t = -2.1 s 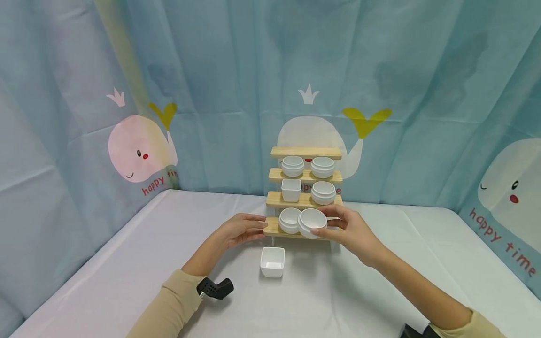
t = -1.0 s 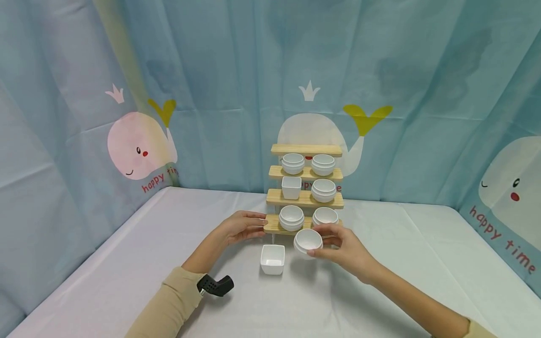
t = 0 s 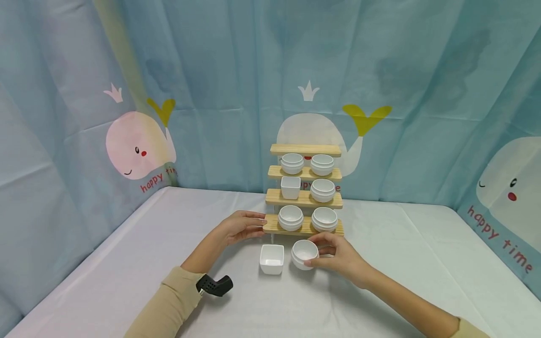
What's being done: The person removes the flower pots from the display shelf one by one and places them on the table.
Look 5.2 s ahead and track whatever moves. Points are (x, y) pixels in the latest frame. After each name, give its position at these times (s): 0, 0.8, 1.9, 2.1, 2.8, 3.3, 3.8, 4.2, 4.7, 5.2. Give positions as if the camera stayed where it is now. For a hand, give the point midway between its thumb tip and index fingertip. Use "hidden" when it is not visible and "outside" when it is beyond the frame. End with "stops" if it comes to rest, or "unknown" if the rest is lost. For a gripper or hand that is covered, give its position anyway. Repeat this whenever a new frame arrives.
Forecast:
right hand: (301, 254) (298, 263) (303, 260) (304, 258) (307, 249) (309, 243) (309, 238) (307, 229) (307, 219) (306, 210)

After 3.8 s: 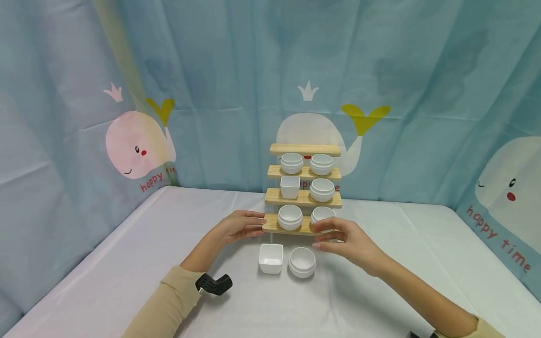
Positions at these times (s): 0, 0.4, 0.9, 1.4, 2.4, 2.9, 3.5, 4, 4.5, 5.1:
right hand: (308, 238) (306, 229) (306, 219) (305, 210) (301, 186) (299, 174) (296, 166) (292, 162) (290, 162) (286, 160)

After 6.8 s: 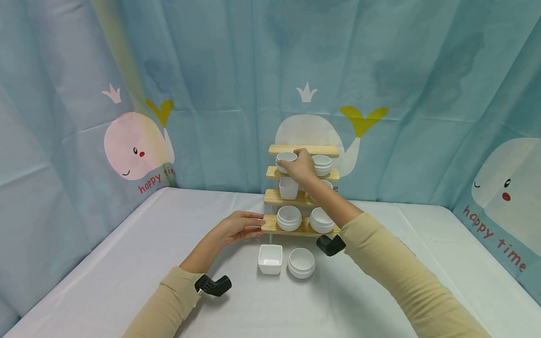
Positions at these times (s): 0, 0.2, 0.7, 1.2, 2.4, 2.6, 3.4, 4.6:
round white flower pot: (287, 162) (287, 162) (285, 163) (285, 164) (293, 168) (295, 169) (302, 176) (320, 196)
right hand: (281, 155) (281, 156) (279, 157) (279, 158) (288, 161) (290, 162) (295, 171) (314, 193)

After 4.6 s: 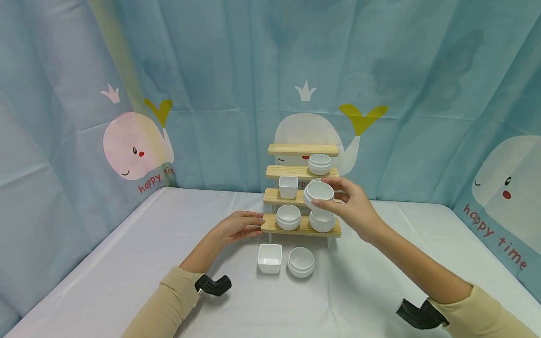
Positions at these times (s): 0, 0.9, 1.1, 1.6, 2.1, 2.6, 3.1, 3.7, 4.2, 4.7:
round white flower pot: (319, 195) (331, 220) (332, 224) (335, 237) (333, 246) (332, 253) (332, 259) (333, 264) stops
right hand: (313, 192) (325, 216) (326, 221) (330, 234) (328, 243) (326, 252) (327, 259) (327, 264) stops

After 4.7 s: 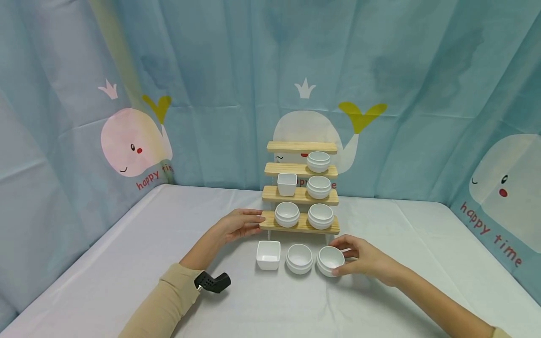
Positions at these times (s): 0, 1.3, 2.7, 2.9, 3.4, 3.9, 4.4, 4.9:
right hand: (326, 261) (344, 236) (343, 203) (342, 199) (339, 190) (336, 178) (332, 167) (328, 162)

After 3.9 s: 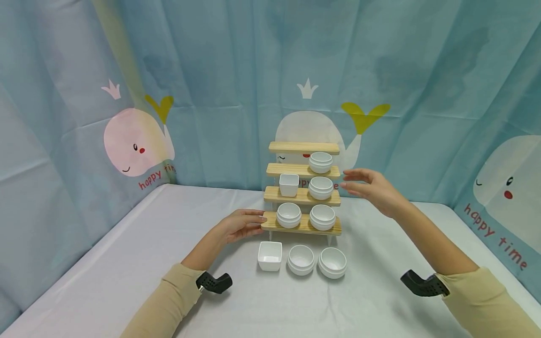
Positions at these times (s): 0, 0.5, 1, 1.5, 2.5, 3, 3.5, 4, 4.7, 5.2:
round white flower pot: (320, 162) (320, 162) (320, 162) (320, 162) (320, 163) (320, 162) (322, 162) (325, 161) (330, 163) (333, 166)
right hand: (338, 178) (335, 168) (330, 162) (328, 160) (318, 157) (318, 157) (319, 156) (321, 156) (327, 157) (329, 160)

